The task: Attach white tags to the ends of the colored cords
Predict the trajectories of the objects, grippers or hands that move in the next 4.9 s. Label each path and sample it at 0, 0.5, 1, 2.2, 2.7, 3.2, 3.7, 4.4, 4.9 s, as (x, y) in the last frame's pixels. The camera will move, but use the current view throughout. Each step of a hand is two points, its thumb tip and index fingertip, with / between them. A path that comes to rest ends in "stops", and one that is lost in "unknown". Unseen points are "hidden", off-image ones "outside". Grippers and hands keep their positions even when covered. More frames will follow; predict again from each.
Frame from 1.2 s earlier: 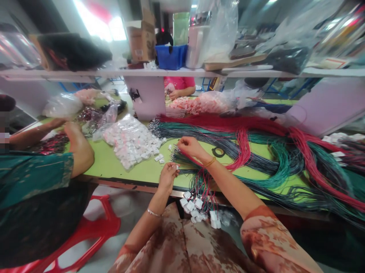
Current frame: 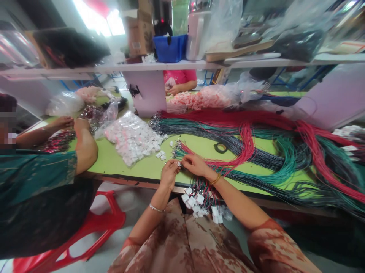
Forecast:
small white connector tag: hidden hidden (163, 155) (170, 163) (174, 164) (174, 167) (174, 165) (176, 163) (177, 162)
left hand: (179, 162)/(177, 162) (212, 201)/(216, 198) (164, 159)/(166, 157) (171, 162)/(170, 161) (174, 162)/(174, 162) (175, 165)/(175, 164) (174, 163)/(174, 162) (176, 161)/(174, 160) (177, 160)/(175, 159)
right hand: (182, 163)/(185, 167) (183, 164)/(184, 165) (183, 166)/(182, 168) (179, 164)/(180, 165) (179, 165)/(180, 168) (184, 159)/(183, 160) (188, 153)/(188, 154) (179, 155)/(182, 157) (186, 164)/(187, 166)

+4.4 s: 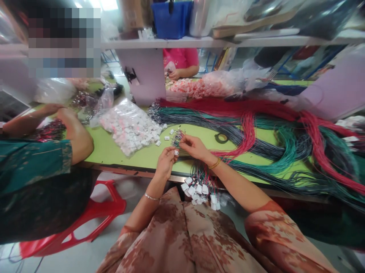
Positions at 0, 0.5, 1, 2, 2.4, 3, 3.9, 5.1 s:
left hand: (176, 151)/(174, 149) (177, 150)/(175, 149) (182, 151)/(181, 151) (179, 150)/(178, 150) (179, 151)/(178, 151) (179, 151)/(178, 151) (178, 149)/(177, 148) (181, 157)/(175, 158)
right hand: (180, 145)/(182, 147) (186, 153)/(187, 156) (184, 155)/(188, 159) (192, 138)/(193, 142) (192, 140)/(193, 142) (188, 131)/(190, 132) (186, 151)/(188, 155) (220, 140)/(223, 139)

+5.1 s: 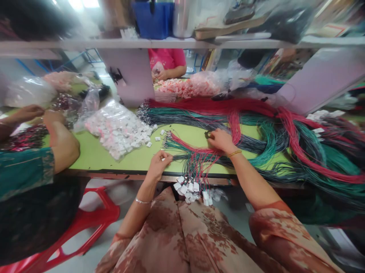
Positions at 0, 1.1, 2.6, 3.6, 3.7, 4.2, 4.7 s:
black tape roll: (209, 135) (179, 161) (181, 165) (185, 168) (186, 168) hidden hidden
small white connector tag: (164, 159) hidden hidden hidden hidden hidden (172, 167)
left hand: (172, 157)/(166, 158) (174, 155)/(172, 163) (173, 155)/(175, 158) (181, 161)/(177, 167) (181, 159)/(178, 165) (182, 156)/(180, 162) (178, 164)/(178, 162)
right hand: (209, 138)/(212, 137) (180, 163)/(183, 165) (182, 155)/(181, 162) (183, 167)/(184, 171) (183, 166)/(185, 170) (185, 204)/(186, 209) (210, 129)/(213, 125)

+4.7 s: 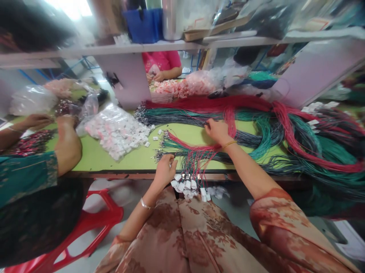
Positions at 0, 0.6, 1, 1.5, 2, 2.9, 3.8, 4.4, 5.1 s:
small white connector tag: (170, 165) (169, 167) (168, 172) hidden hidden hidden hidden hidden hidden
small white connector tag: hidden hidden hidden hidden (146, 144) (163, 149) (165, 151) stops
left hand: (176, 162)/(176, 160) (175, 163)/(171, 157) (176, 167)/(175, 164) (150, 149)/(151, 147) (150, 147)/(150, 142) (166, 149)/(164, 148) stops
right hand: (206, 127)/(209, 123) (178, 144)/(177, 146) (173, 153)/(173, 154) (174, 150)/(175, 152) (172, 148)/(173, 149) (169, 151)/(173, 154) (170, 152)/(173, 154) (170, 150)/(171, 153) (166, 143)/(168, 144)

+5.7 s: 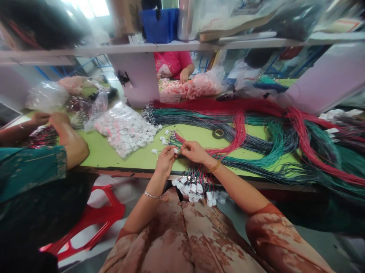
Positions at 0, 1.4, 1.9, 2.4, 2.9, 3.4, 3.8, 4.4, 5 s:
black tape roll: (218, 133) (218, 133) (218, 133) (218, 133) (218, 133) (214, 133) (211, 132) (188, 158) (185, 159)
left hand: (176, 150)/(174, 148) (173, 146)/(173, 145) (175, 147)/(174, 146) (176, 147)/(173, 147) (174, 145)/(170, 147) (179, 155)/(177, 160) (182, 154)/(183, 157) (184, 150)/(177, 162) (182, 150)/(183, 154)
right hand: (181, 152)/(183, 154) (179, 143)/(183, 147) (177, 148)/(182, 151) (177, 149)/(180, 152) (181, 152)/(179, 148) (207, 136)/(206, 135) (212, 135)/(212, 136) (189, 160)/(192, 162) (189, 151)/(189, 151)

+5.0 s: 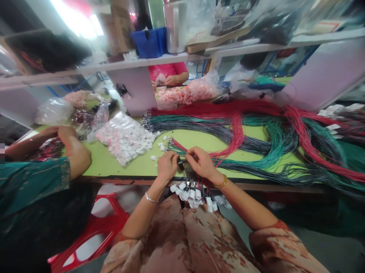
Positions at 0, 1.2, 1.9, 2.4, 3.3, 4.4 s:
black tape roll: (182, 165) (184, 173) (183, 172) (181, 172) (202, 139) (202, 139)
small white connector tag: (153, 158) (153, 158) (153, 158) (153, 158) (153, 158) (161, 159)
left hand: (178, 156)/(179, 160) (175, 167)/(178, 168) (178, 162)/(175, 168) (178, 164)/(179, 168) (177, 174)/(178, 169) (159, 159)/(158, 158)
right hand: (185, 157)/(186, 157) (182, 163)/(185, 171) (178, 166)/(181, 169) (179, 167)/(173, 165) (175, 160)/(174, 161) (168, 159)/(170, 161)

